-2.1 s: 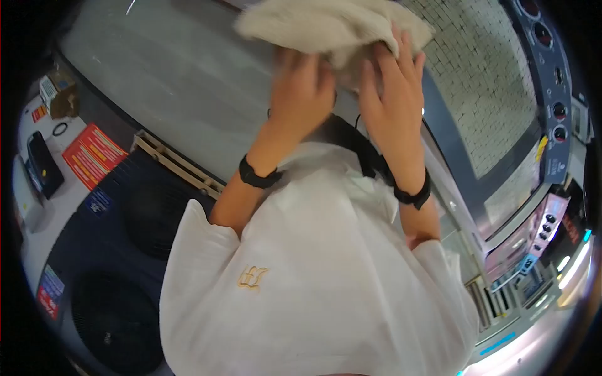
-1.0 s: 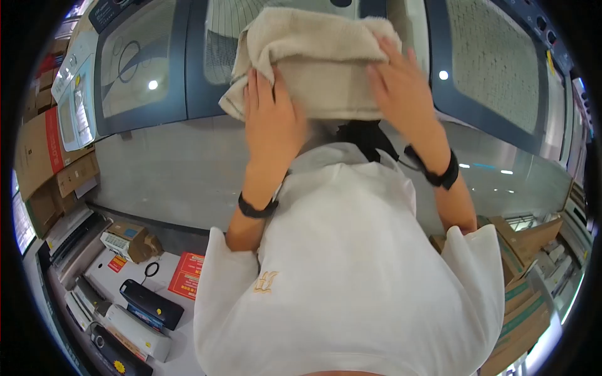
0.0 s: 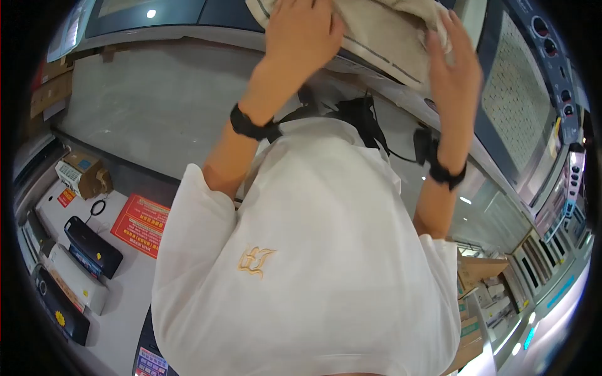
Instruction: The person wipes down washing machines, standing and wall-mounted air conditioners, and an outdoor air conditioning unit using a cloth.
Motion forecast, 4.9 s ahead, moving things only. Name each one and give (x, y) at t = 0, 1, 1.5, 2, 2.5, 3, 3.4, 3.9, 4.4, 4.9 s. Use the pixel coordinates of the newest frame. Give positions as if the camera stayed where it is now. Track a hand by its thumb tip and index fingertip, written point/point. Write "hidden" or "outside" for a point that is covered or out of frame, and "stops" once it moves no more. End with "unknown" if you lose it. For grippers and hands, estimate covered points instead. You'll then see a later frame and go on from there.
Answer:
beige cleaning cloth: (378, 33) outside outside outside outside outside outside outside outside outside
left hand: (335, 15)/outside outside outside unknown
right hand: (431, 35)/(445, 17) outside outside outside outside outside outside outside outside outside

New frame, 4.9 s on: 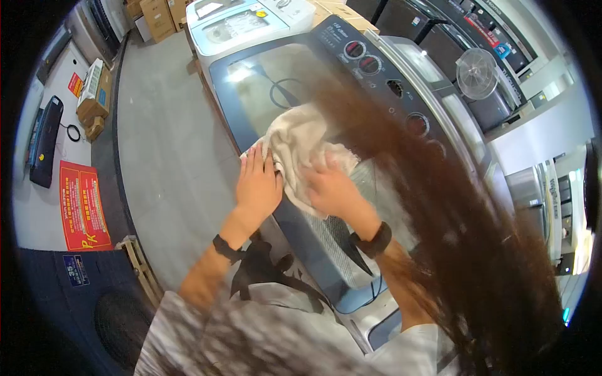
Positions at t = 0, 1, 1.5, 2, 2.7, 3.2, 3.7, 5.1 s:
beige cleaning cloth: (299, 153) (245, 63) (264, 71) (267, 100) (329, 123) (372, 147) (388, 179) (305, 145)
left hand: (277, 175)/(268, 150) (227, 79)/(224, 65) (227, 75)/(230, 61) (235, 119)/(243, 93) (291, 120)/(301, 133) (331, 141)/(345, 148) (350, 171)/(364, 170) (268, 151)/(280, 141)
right hand: (311, 190)/(303, 170) (240, 85)/(240, 79) (281, 90)/(276, 80) (278, 125)/(277, 118) (332, 151)/(337, 141) (376, 176)/(376, 172) (401, 210)/(400, 200) (298, 173)/(299, 161)

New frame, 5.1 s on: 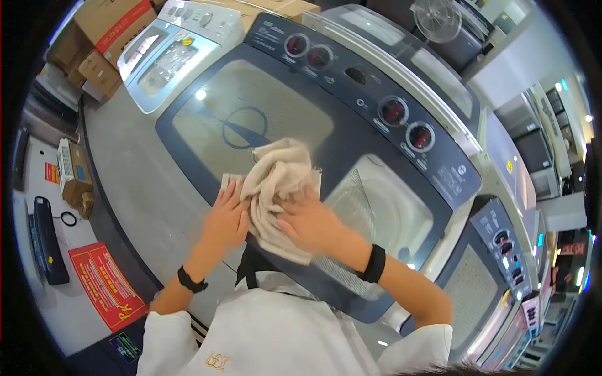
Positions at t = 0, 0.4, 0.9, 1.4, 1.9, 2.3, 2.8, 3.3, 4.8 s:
beige cleaning cloth: (277, 188) (233, 159) (187, 117) (174, 109) (191, 150) (258, 192) (314, 244) (371, 285) (379, 277)
left hand: (243, 210)/(250, 192) (206, 166)/(210, 149) (169, 125)/(173, 117) (158, 119)/(165, 114) (174, 176)/(177, 158) (215, 215)/(232, 197) (273, 251)/(295, 241) (333, 300)/(353, 295) (342, 291)/(360, 280)
right hand: (280, 224)/(277, 206) (236, 190)/(237, 181) (182, 139)/(187, 136) (165, 128)/(171, 129) (191, 196)/(196, 181) (248, 247)/(254, 242) (315, 292)/(318, 282) (387, 315)/(387, 303) (386, 291)/(396, 280)

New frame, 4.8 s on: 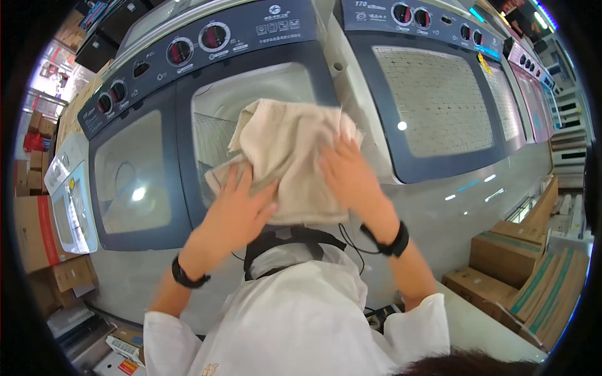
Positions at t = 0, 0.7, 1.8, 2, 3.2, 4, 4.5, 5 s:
beige cleaning cloth: (292, 160) (271, 101) (119, 242) (109, 252) (79, 231) (74, 232) (75, 234) (72, 240)
left hand: (269, 207)/(276, 181) (260, 129)/(265, 110) (133, 262)/(128, 257) (122, 271)/(118, 266) (80, 242)/(78, 238) (75, 245)/(71, 235) (75, 244)/(71, 233) (71, 247)/(69, 240)
right hand: (320, 163)/(320, 144) (301, 110)/(292, 97) (146, 252)/(141, 255) (133, 260)/(127, 260) (82, 228)/(80, 222) (77, 237)/(76, 227) (78, 238)/(77, 229) (77, 247)/(74, 238)

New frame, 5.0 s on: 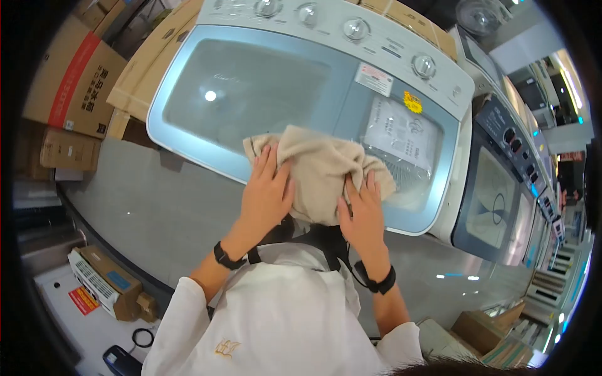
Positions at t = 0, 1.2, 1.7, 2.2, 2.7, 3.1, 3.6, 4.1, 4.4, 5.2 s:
beige cleaning cloth: (318, 172) (205, 153) (181, 71) (172, 85) (162, 104) (190, 121) (256, 177) (347, 204) (370, 215) (427, 240)
left hand: (290, 181)/(287, 158) (186, 159)/(183, 149) (153, 90)/(167, 89) (156, 97)/(164, 89) (148, 119)/(156, 108) (166, 140)/(169, 130) (218, 194)/(234, 182) (301, 218)/(324, 207) (325, 227)/(345, 215) (415, 257)/(426, 246)
right hand: (342, 202)/(349, 178) (238, 194)/(226, 173) (190, 67)/(193, 59) (181, 96)/(180, 90) (164, 133)/(162, 119) (201, 143)/(203, 141) (268, 200)/(270, 206) (368, 221)/(369, 220) (380, 235)/(382, 233) (414, 242)/(414, 234)

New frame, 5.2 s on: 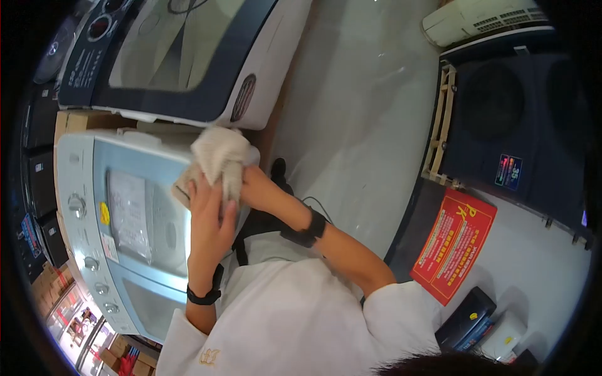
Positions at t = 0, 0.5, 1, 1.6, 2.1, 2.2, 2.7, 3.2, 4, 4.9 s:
beige cleaning cloth: (219, 162) (407, 61) (475, 11) outside hidden hidden hidden hidden hidden hidden
left hand: (232, 204)/(219, 179) (387, 45)/(386, 47) outside outside unknown
right hand: (226, 180)/(221, 170) (409, 97)/(405, 83) (475, 21)/(472, 14) outside unknown

